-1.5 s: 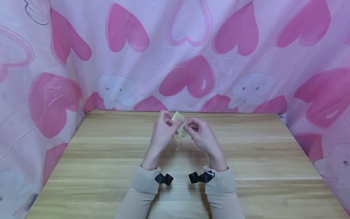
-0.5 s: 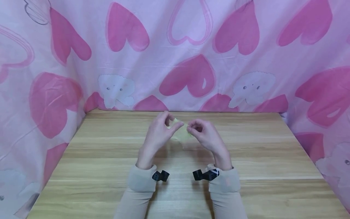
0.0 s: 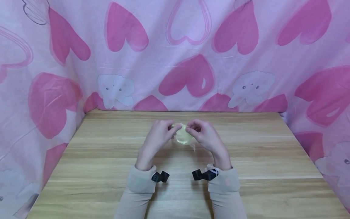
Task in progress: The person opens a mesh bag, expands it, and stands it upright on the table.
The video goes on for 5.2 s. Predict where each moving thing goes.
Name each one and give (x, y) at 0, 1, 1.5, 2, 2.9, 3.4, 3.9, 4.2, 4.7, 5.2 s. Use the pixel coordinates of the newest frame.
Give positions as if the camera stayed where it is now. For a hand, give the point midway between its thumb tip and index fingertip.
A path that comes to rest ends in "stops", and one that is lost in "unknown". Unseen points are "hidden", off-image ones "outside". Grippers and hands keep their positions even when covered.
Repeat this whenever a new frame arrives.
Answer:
sheer yellow mesh drawstring bag: (183, 134) (180, 125) (184, 137) (190, 143) (185, 137) (189, 139) (186, 135) stops
left hand: (179, 130) (178, 121) (183, 122) (181, 130) (179, 126) (182, 128) (181, 125) (181, 129) (180, 127) (178, 123)
right hand: (187, 130) (184, 124) (190, 126) (191, 127) (193, 123) (193, 123) (195, 122) (195, 122) (193, 125) (192, 126)

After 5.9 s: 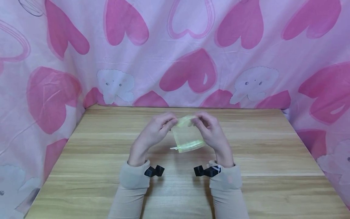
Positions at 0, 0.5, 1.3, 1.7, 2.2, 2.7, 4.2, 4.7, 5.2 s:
sheer yellow mesh drawstring bag: (187, 134) (183, 119) (187, 119) (186, 118) (184, 117) (184, 112) (185, 113) (183, 114) (184, 116)
left hand: (178, 124) (177, 117) (183, 115) (181, 118) (176, 115) (178, 115) (177, 111) (177, 118) (177, 115)
right hand: (192, 121) (203, 111) (192, 115) (191, 115) (186, 116) (193, 113) (193, 115) (189, 114) (188, 115)

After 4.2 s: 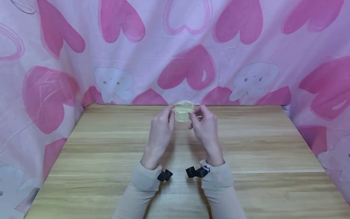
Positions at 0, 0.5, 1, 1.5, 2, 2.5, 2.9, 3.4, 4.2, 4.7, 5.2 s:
left hand: (175, 109) (175, 116) (174, 114) (177, 115) (178, 114) (177, 117) (178, 113) (175, 114) (179, 117) (179, 117) (175, 118)

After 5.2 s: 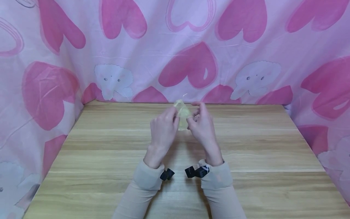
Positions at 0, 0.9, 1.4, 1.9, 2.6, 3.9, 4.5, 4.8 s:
right hand: (191, 111) (191, 113) (186, 116) (187, 114) (186, 117) (188, 115) (189, 113) (187, 110)

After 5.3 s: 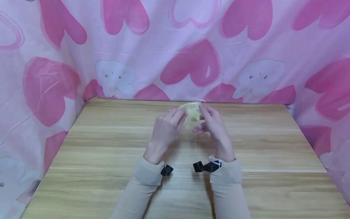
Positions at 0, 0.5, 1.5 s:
sheer yellow mesh drawstring bag: (191, 114) (191, 112) (182, 125)
left hand: (186, 113) (185, 112) (177, 125)
right hand: (199, 108) (200, 111) (189, 127)

